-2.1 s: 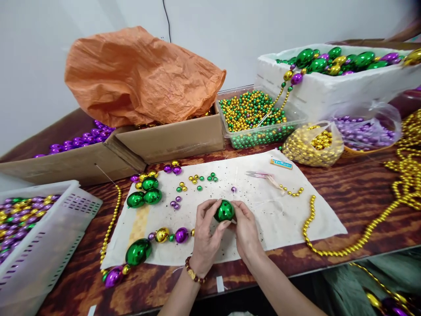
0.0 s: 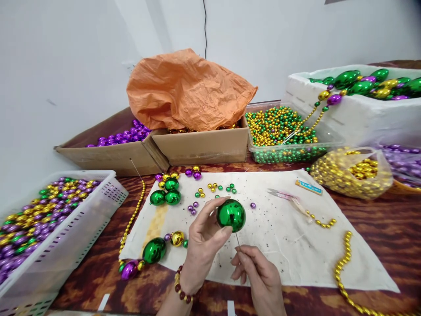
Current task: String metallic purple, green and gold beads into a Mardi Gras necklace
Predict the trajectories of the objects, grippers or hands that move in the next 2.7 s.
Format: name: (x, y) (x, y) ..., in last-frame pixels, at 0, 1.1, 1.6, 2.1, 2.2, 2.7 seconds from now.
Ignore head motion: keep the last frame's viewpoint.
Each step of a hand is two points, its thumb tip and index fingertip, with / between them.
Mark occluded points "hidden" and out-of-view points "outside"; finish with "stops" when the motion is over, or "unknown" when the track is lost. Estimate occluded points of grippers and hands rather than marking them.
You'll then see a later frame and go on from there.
long thin beading needle: (237, 240) (248, 215) (238, 227) (230, 225) stops
large round green bead: (231, 215) (252, 228) (241, 237) (238, 241) (239, 242) (240, 244)
small light purple bead: hidden (197, 205) (196, 203) (214, 201) (216, 203) (218, 205)
left hand: (229, 227)/(224, 201) (224, 218)/(226, 208) (196, 205)/(198, 206) (212, 200)/(217, 198) (214, 202)/(220, 199) (218, 201)/(220, 201)
right hand: (243, 254)/(235, 255) (258, 248)/(253, 250) (253, 253)/(250, 259) (254, 258)/(251, 267) (256, 259)/(254, 269) (255, 260)/(253, 272)

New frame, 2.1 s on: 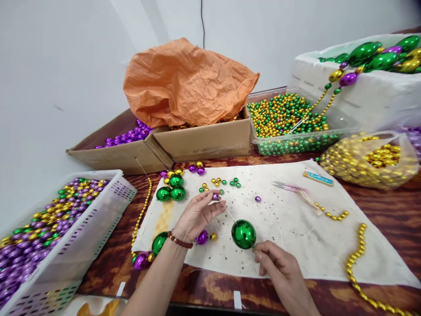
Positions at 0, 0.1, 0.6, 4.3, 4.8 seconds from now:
large round green bead: (243, 233) (245, 235) (245, 237) (219, 239) (219, 239)
small light purple bead: (216, 197) (218, 199) (220, 201) (233, 238) (233, 238)
left hand: (213, 195)/(219, 192) (216, 197)/(222, 194) (219, 196)/(222, 196) (170, 168)/(170, 165) (185, 171)/(182, 168)

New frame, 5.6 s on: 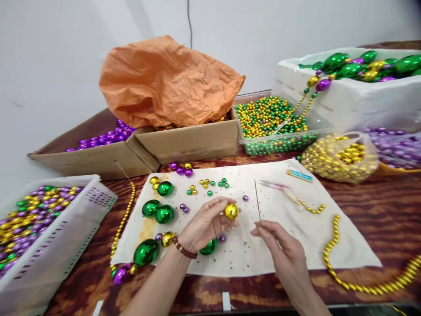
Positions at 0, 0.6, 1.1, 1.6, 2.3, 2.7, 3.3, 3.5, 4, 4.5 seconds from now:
long thin beading needle: (257, 202) (271, 184) (272, 192) (272, 200) (230, 235) (232, 235) (246, 207) (249, 211) stops
medium gold bead: (231, 212) (258, 227) (255, 226) (238, 218) (209, 200) (215, 206) (250, 225) (253, 227) stops
left hand: (228, 201)/(234, 203) (255, 227)/(249, 214) (253, 230)/(251, 219) (237, 228)/(235, 211) (204, 204)/(203, 190) (211, 209)/(211, 195) (224, 211)/(228, 202) (213, 186)/(217, 186) (222, 195)/(225, 195) (240, 197)/(240, 198)
right hand: (262, 231)/(256, 228) (266, 209)/(260, 212) (266, 219)/(262, 216) (266, 232)/(262, 224) (250, 267)/(240, 258) (244, 259)/(235, 252) (256, 242)/(249, 241) (261, 245)/(254, 243) (262, 247)/(256, 245) (264, 246)/(258, 246)

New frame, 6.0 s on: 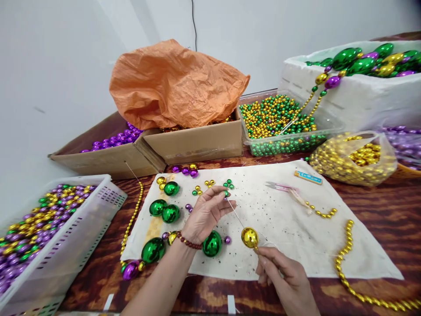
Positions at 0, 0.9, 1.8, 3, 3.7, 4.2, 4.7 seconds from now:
long thin beading needle: (237, 219) (251, 217) (304, 190) (236, 226) (239, 211) (244, 206) (238, 213)
medium gold bead: (249, 237) (251, 232) (266, 234) stops
small green bead: (226, 197) hidden (281, 239) stops
medium purple bead: (193, 173) (193, 173) (202, 173) (221, 191) (239, 214) (249, 221) (246, 228)
left hand: (224, 195)/(226, 190) (237, 196)/(244, 200) (205, 174)/(205, 166) (218, 188)/(221, 181) (239, 214)/(238, 201) (225, 205)/(230, 199) (201, 194)/(206, 193)
right hand: (264, 259)/(256, 255) (259, 231)/(254, 228) (296, 230)/(285, 218) (254, 256)/(245, 252) (249, 241)/(242, 241) (259, 245)/(250, 235) (258, 247)/(251, 243)

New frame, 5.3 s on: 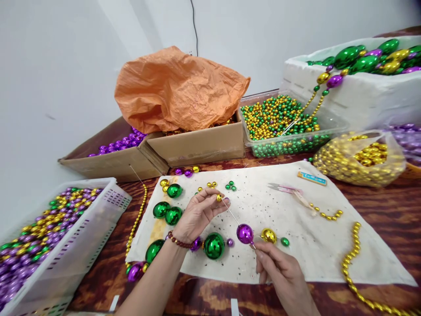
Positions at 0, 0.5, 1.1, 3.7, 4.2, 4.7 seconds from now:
medium purple bead: (245, 233) (243, 235) (241, 223) hidden (261, 241) (261, 241)
small gold bead: (219, 198) (220, 199) hidden hidden (274, 243) (274, 243)
large oval green bead: (173, 215) (173, 215) (173, 215) (173, 215) (173, 217) (203, 208)
left hand: (217, 196)/(220, 192) (219, 195)/(222, 191) (245, 202)/(255, 207) (282, 250)/(278, 239) (174, 226)/(176, 202) (201, 209)/(203, 191)
right hand: (261, 252)/(252, 248) (259, 254)/(250, 249) (266, 228)/(264, 213) unknown

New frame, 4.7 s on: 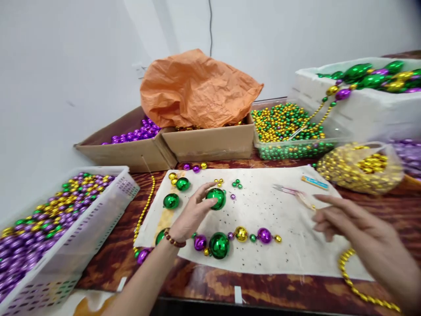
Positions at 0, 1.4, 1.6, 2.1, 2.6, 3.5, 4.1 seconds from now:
long thin beading needle: hidden (271, 219) (274, 215) (278, 203) (288, 203) (278, 213) (280, 211)
large oval green bead: (216, 198) (260, 194) (269, 204) (283, 216) (291, 216) (284, 228) (285, 225)
small light purple bead: (233, 197) (233, 197) (233, 197) (233, 197) (233, 195) (257, 188) (263, 192)
left hand: (216, 198)/(217, 183) (256, 188)/(261, 182) (265, 198)/(268, 189) (289, 215)/(286, 204) (234, 193)/(238, 192) (263, 186)/(265, 187) (273, 192)/(270, 188)
right hand: (322, 214)/(311, 202) (289, 249)/(278, 238) (287, 238)/(277, 232) (296, 237)/(289, 236) (306, 232)/(301, 232) (308, 245)/(302, 246) (307, 242)/(301, 242)

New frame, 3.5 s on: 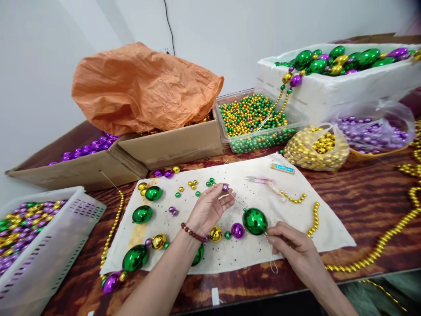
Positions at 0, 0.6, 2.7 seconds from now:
large oval green bead: (255, 221) (257, 218) (277, 220)
small light purple bead: (226, 187) (232, 190) (283, 211)
left hand: (224, 186)/(227, 187) (233, 190)/(233, 186) (168, 175)/(166, 170)

